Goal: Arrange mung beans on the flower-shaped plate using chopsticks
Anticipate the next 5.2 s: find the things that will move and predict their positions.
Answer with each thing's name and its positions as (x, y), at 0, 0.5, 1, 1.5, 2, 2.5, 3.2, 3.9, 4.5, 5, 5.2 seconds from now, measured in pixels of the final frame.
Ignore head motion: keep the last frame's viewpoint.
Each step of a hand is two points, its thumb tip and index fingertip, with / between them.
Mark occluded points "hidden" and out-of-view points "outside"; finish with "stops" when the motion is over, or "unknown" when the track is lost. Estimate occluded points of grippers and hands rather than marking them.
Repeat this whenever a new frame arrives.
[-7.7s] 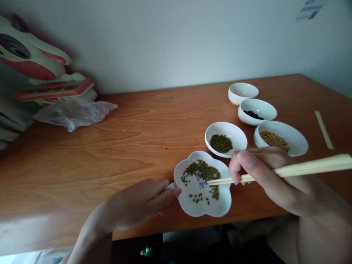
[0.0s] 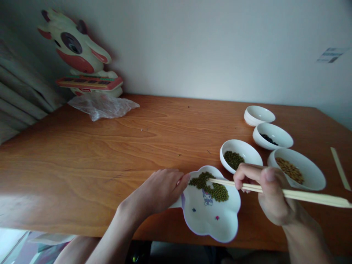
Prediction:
pair of wooden chopsticks: (278, 192) (276, 192) (269, 191) (272, 191) (269, 190) (317, 183) (283, 191) (274, 189) (308, 180) (288, 198) (272, 191)
left hand: (187, 181)/(184, 188) (187, 182)/(186, 186) (186, 186)/(188, 184) (180, 187)/(186, 182) (180, 187)/(187, 181) unknown
right hand: (262, 173)/(243, 195) (258, 172)/(242, 193) (252, 174)/(237, 191) (259, 172)/(241, 191) (250, 169)/(239, 189) outside/(285, 180) (261, 169)/(246, 193) (255, 167)/(241, 190) outside/(291, 180) (268, 175)/(244, 195) (252, 171)/(238, 192)

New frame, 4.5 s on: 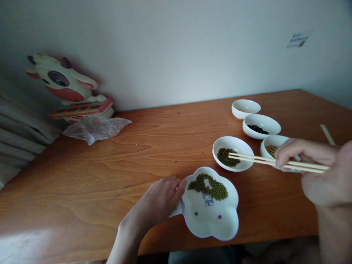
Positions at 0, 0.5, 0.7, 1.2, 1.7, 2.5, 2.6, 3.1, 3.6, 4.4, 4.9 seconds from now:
pair of wooden chopsticks: (289, 164) (269, 186) (256, 181) (262, 180) (262, 181) (263, 182) (259, 181) stops
right hand: (344, 143)/(276, 167) (247, 167)/(234, 190) (235, 166)/(230, 188) (243, 164)/(234, 187) (243, 166)/(234, 188) (246, 167)/(234, 189) (242, 167)/(232, 188) stops

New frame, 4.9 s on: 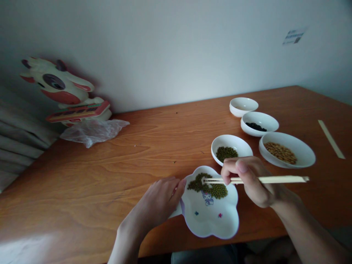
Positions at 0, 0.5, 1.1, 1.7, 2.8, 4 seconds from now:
pair of wooden chopsticks: (257, 180) (289, 176) (272, 174) (263, 187) (261, 183) (278, 159)
left hand: (178, 194)/(185, 184) (178, 194)/(186, 185) (180, 174)/(179, 186) (189, 176)/(181, 191) stops
right hand: (239, 166)/(231, 188) (286, 155)/(253, 184) (251, 154)/(232, 175) (257, 168)/(241, 185) (253, 166)/(237, 188) (329, 143)/(273, 159)

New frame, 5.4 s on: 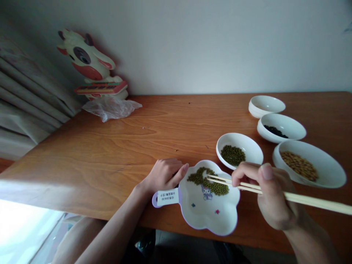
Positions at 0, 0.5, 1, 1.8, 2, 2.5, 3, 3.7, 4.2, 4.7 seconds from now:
pair of wooden chopsticks: (278, 194) (290, 185) (298, 195) (291, 202) (296, 204) (287, 203) (285, 200) (283, 198) (276, 193) (289, 197)
right hand: (262, 169)/(238, 192) (342, 165)/(266, 185) (294, 164)/(249, 190) (259, 172)/(242, 195) (260, 174)/(242, 196) (253, 176)/(241, 196) (257, 174)/(240, 195) (263, 174)/(237, 192) (256, 170)/(233, 190) (269, 171)/(239, 192)

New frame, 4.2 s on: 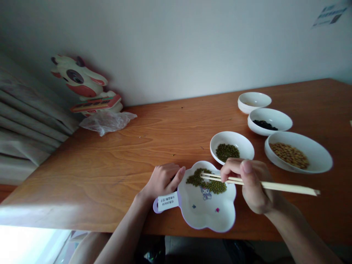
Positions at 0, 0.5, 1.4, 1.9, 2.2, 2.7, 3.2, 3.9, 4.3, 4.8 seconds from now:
pair of wooden chopsticks: (262, 185) (273, 186) (268, 186) (281, 188) (287, 169) (276, 191) (270, 192) (262, 185) (264, 184) (271, 185)
right hand: (242, 165)/(227, 187) (251, 165)/(232, 188) (246, 165)/(231, 187) (266, 168)/(235, 189) outside/(271, 171) (251, 169)/(233, 191) (246, 171)/(231, 193) (245, 166)/(229, 188) (246, 165)/(229, 187) (256, 165)/(232, 188)

